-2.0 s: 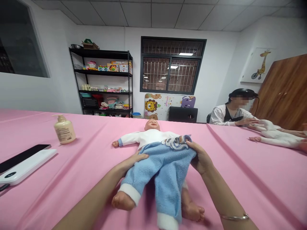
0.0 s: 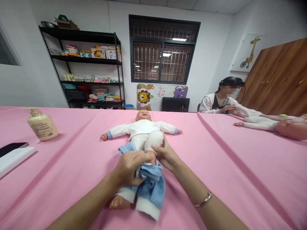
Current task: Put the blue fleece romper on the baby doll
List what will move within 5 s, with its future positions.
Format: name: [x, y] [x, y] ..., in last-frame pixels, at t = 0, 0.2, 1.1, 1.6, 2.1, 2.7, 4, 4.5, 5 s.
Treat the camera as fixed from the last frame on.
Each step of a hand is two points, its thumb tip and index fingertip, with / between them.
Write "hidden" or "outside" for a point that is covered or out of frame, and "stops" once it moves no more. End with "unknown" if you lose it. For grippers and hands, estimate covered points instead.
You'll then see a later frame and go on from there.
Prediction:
blue fleece romper: [146, 179] [148, 177] [145, 167] [148, 168] [147, 164] [143, 156] [146, 154] [148, 162] [151, 163]
baby doll in white top with blue cuffs: [144, 135] [144, 135] [145, 136] [145, 136] [145, 136] [145, 136] [146, 137] [147, 143] [147, 143]
left hand: [147, 170]/[154, 164] [147, 168]/[153, 163] [144, 147]/[140, 142] [146, 165]/[145, 155] [142, 156]/[147, 148] [136, 144]/[136, 137] unknown
right hand: [153, 146]/[158, 128] [150, 151]/[157, 130] [157, 146]/[155, 146] [154, 141]/[151, 142] [154, 140]/[151, 146] [159, 143]/[156, 140] [164, 139]/[159, 142] unknown

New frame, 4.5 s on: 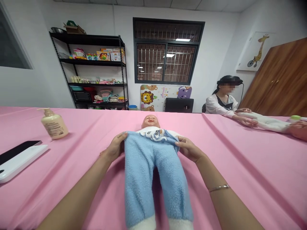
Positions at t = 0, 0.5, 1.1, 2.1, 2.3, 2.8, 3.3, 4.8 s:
left hand: [129, 133]/[132, 136] [132, 138]/[129, 131] [130, 132]/[129, 130] [124, 134]/[131, 132] [125, 135]/[130, 131] [135, 137]/[132, 130] [137, 138]/[132, 131] [141, 141]/[140, 133]

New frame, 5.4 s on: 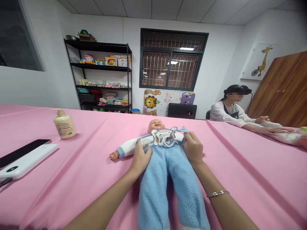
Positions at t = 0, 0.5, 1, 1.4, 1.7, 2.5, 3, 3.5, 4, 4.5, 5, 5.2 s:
blue fleece romper: [166, 167] [157, 171] [171, 168] [166, 176] [167, 172] [164, 171] [165, 169] [171, 170] stops
baby doll in white top with blue cuffs: [162, 146] [162, 146] [162, 150] [163, 153] [163, 151] [160, 148] [161, 148] [162, 147] [155, 145] [157, 146] stops
right hand: [187, 138]/[181, 132] [147, 131]/[142, 130] unknown

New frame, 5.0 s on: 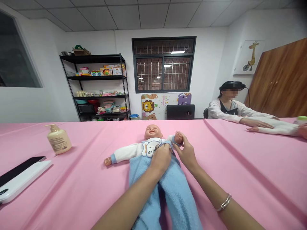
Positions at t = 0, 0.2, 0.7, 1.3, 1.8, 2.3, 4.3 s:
blue fleece romper: [166, 178] [165, 177] [165, 178] [163, 178] [164, 178] [163, 179] [157, 172]
left hand: [168, 149]/[171, 150] [168, 146]/[172, 141] [170, 151]/[175, 148] [175, 154]/[181, 145] [174, 155]/[180, 139] [174, 157]/[178, 140] [144, 144]/[141, 151]
right hand: [174, 143]/[177, 131] [174, 149]/[169, 136] [170, 147]/[168, 144] [175, 144]/[176, 144] unknown

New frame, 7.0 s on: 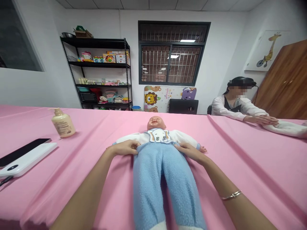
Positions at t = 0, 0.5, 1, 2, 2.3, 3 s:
blue fleece romper: [161, 167] [164, 161] stops
left hand: [138, 155]/[140, 153] [145, 149]/[147, 144] [144, 144]/[148, 144] [136, 145]/[139, 148] stops
right hand: [174, 146]/[178, 153] [174, 141]/[175, 144] unknown

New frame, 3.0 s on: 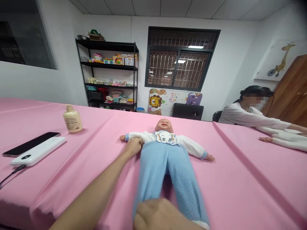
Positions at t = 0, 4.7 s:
blue fleece romper: [166, 166] [151, 158]
right hand: outside [163, 128]/[168, 130]

